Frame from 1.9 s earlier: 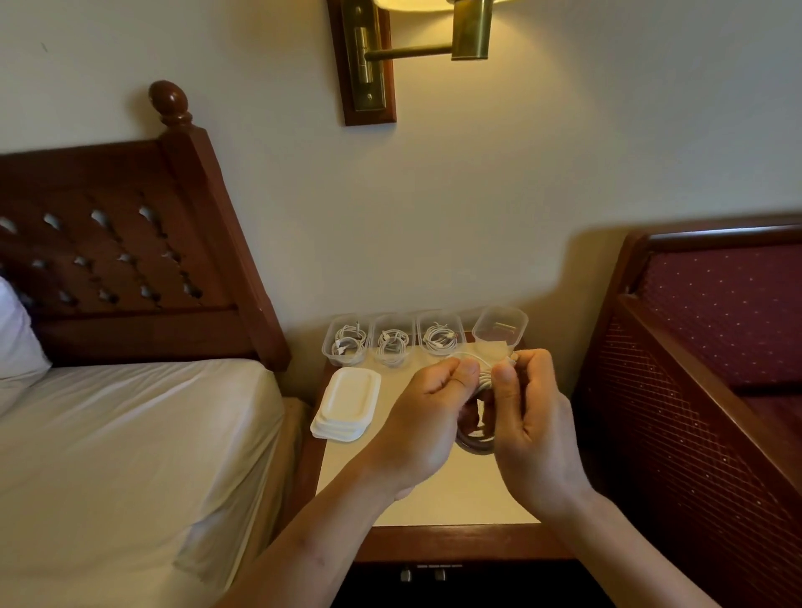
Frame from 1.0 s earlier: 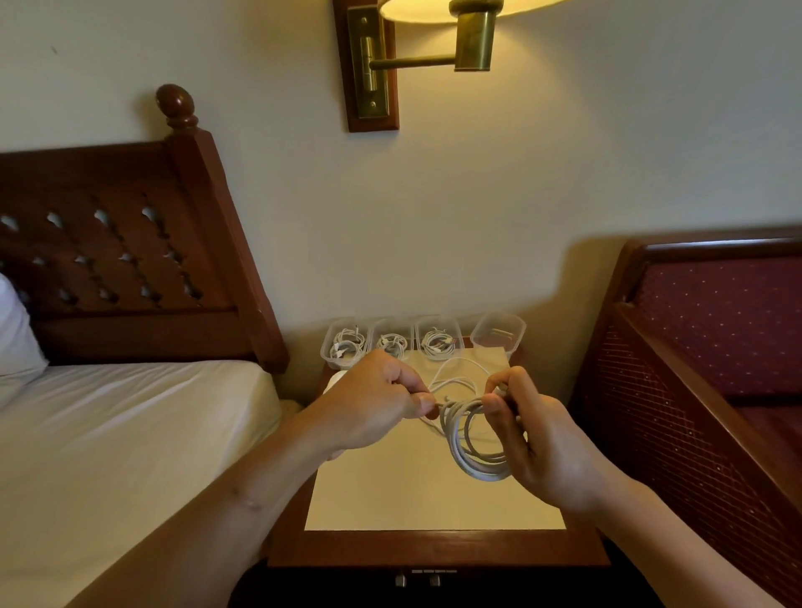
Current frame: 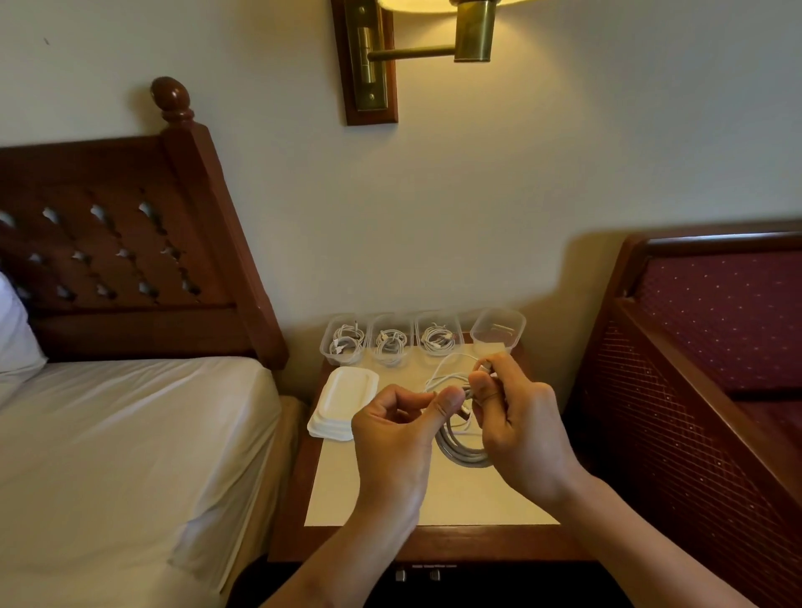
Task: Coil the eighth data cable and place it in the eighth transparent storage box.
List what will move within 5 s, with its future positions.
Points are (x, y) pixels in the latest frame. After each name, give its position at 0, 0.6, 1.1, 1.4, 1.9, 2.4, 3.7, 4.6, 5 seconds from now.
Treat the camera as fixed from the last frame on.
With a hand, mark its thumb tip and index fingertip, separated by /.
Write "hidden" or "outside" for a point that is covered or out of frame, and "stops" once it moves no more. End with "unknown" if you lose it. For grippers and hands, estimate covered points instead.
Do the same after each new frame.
white data cable: (465, 430) (478, 423) (483, 426) (496, 425) (485, 432) (468, 421) (474, 422) (483, 415) (499, 390)
left hand: (460, 391)/(445, 404) (437, 385)/(433, 410) (440, 388)/(444, 408) (443, 382)/(445, 405) (438, 396)/(446, 419) (461, 384)/(471, 374) (476, 396)/(494, 402) (443, 388)/(449, 416) (452, 369)/(469, 377)
right hand: (475, 378)/(469, 386) (485, 378)/(459, 363) (464, 389)/(443, 388) (476, 386)/(454, 383) (473, 389)/(457, 393) (472, 369)/(454, 386) (474, 369)/(454, 375) (492, 368)/(462, 366) (527, 356)/(526, 345)

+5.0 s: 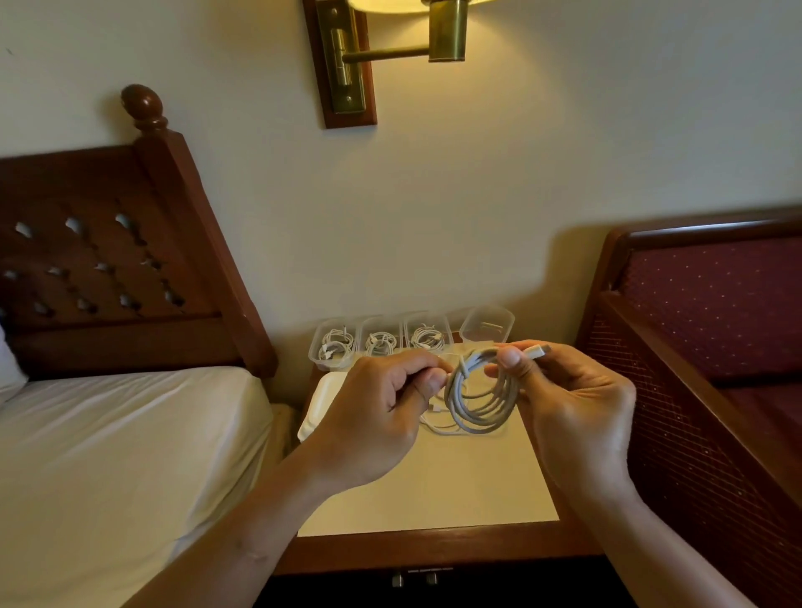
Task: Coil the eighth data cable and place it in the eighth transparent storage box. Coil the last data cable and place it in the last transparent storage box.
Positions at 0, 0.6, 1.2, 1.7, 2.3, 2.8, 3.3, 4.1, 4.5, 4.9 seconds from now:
white data cable: (482, 392) (478, 415) (479, 414) (465, 396) (490, 321) (478, 325) (479, 331) (467, 332) stops
white data cable: (442, 412) (442, 412) (442, 412) (442, 412) (442, 412) (442, 412) (442, 412) (442, 412) (442, 412) (443, 314)
transparent plastic storage box: (485, 327) (485, 327) (485, 327) (485, 327) (485, 327) (485, 327) (484, 328) (475, 327) (468, 327) (468, 327)
left hand: (435, 373)/(452, 381) (434, 393)/(447, 410) (432, 395)/(442, 407) (424, 382)/(435, 397) (442, 379)/(432, 369) (449, 395)/(433, 370) stops
right hand: (509, 357)/(507, 346) (507, 399)/(506, 389) (504, 393)/(505, 391) (487, 382)/(485, 366) (505, 317)/(505, 318) (485, 327)/(491, 324) (489, 325)/(490, 323) (499, 323)/(493, 319) (481, 321)/(479, 323) (468, 365)/(464, 373)

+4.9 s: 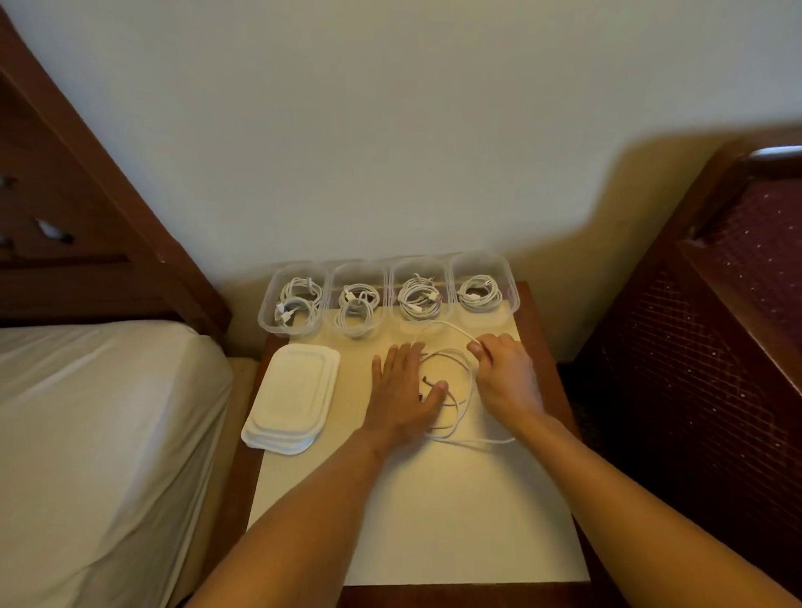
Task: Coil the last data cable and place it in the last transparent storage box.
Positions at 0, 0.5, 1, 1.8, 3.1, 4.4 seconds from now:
white data cable: (456, 386) (417, 476) outside outside hidden outside
left hand: (442, 381)/(423, 350) (392, 339)/(398, 358) (429, 339)/(428, 386) (456, 428)/(474, 531) (430, 501)/(460, 562) (399, 408)/(420, 339)
right hand: (477, 345)/(471, 352) (524, 327)/(499, 329) (496, 350)/(468, 359) (537, 352)/(510, 348) (541, 400)/(490, 387) (413, 515)/(379, 520)

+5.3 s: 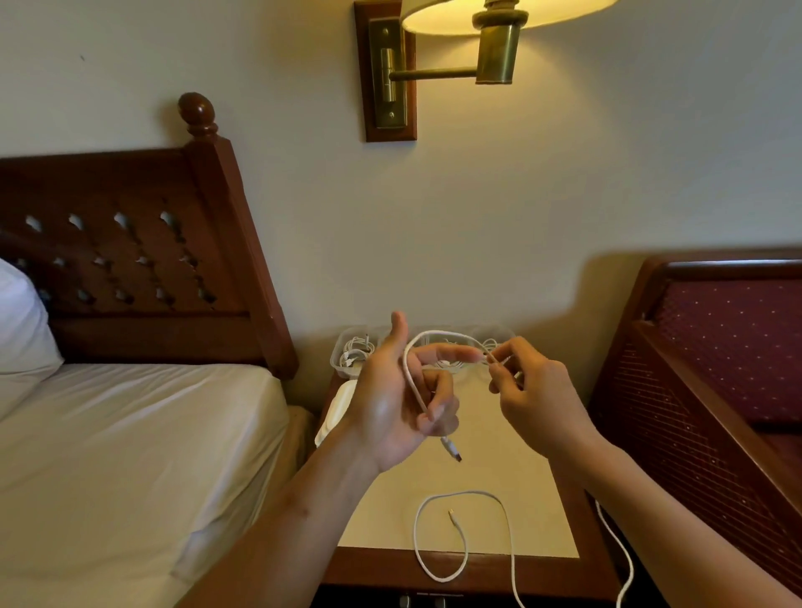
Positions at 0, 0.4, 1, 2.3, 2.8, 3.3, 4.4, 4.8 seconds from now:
white data cable: (449, 432) (441, 393) (467, 491) (479, 483) (476, 413) (475, 346) (469, 377) (477, 358)
left hand: (422, 323)/(481, 366) (445, 340)/(466, 331) (471, 383)/(475, 411) (472, 365)/(492, 412) (470, 350)/(512, 352) (485, 355)/(501, 361) (470, 333)/(502, 348) (476, 375)/(469, 395)
right hand: (492, 363)/(489, 367) (453, 398)/(443, 396) (472, 392)/(479, 380) (482, 372)/(490, 369) (479, 387)/(458, 381) (467, 420)/(461, 436) (479, 397)/(454, 392) (470, 414)/(470, 421)

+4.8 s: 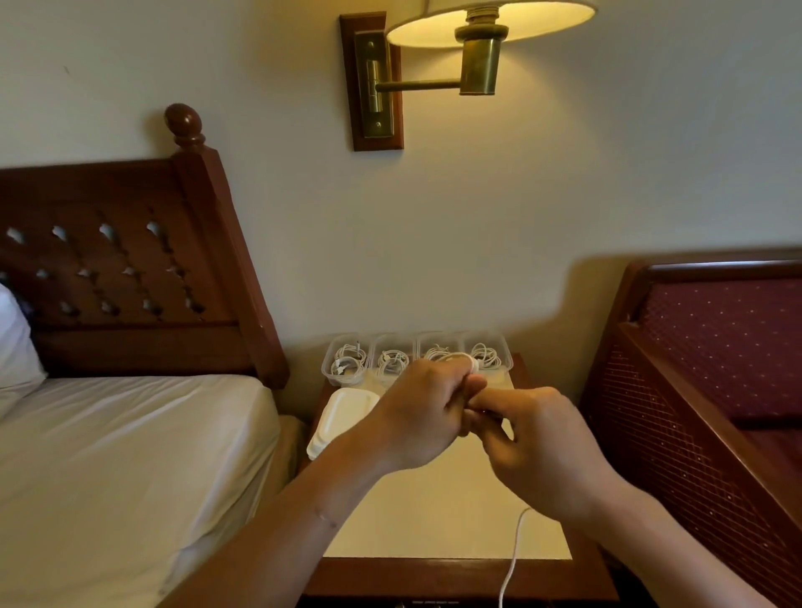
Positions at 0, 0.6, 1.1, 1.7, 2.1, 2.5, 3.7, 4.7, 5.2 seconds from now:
white data cable: (465, 364) (470, 430) (455, 370) (457, 423) (464, 407) (452, 380) (458, 395) (450, 388) (466, 414)
left hand: (464, 380)/(458, 400) (466, 379)/(490, 415) (453, 340)/(478, 355) (464, 389)/(473, 436) (462, 371)/(487, 394) (453, 342)/(481, 354) (452, 341)/(483, 368) (458, 355)/(454, 408) (467, 357)/(490, 380)
right hand: (459, 418)/(460, 426) (482, 371)/(465, 369) (458, 428)/(433, 426) (475, 393)/(478, 391) (481, 370)/(466, 369) (460, 420)/(443, 430) (469, 381)/(452, 383) (484, 371)/(477, 364) (489, 365)/(480, 361)

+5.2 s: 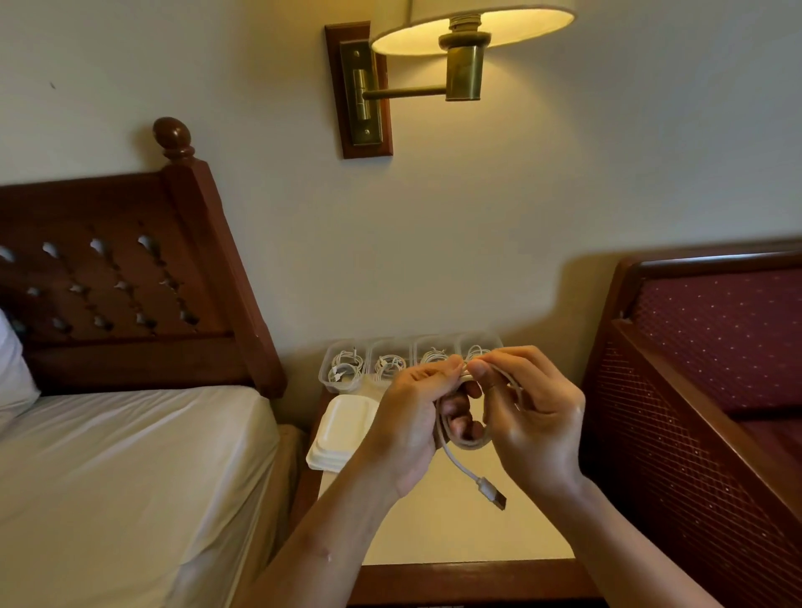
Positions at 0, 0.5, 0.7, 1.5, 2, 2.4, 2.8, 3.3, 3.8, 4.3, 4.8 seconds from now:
white data cable: (462, 417) (463, 405) (469, 416) (463, 400) (462, 394) (454, 387) (467, 396) (469, 383) (470, 375) (474, 389) (473, 389)
left hand: (461, 361)/(485, 382) (449, 363)/(457, 399) (462, 372)/(465, 411) (455, 355)/(458, 397) (446, 352)/(459, 390) (435, 344)/(452, 380) (450, 351)/(461, 389) (453, 336)/(468, 377) (453, 324)/(466, 372) (450, 351)/(487, 375) (437, 366)/(455, 369)
right hand: (484, 368)/(475, 364) (503, 361)/(489, 357) (516, 363)/(490, 345) (483, 380)/(466, 355) (465, 399)/(457, 378) (478, 395)/(490, 378) (505, 341)/(513, 340) (496, 360)/(482, 348) (519, 384)/(474, 371) (492, 353)/(468, 377) (488, 357)/(478, 388)

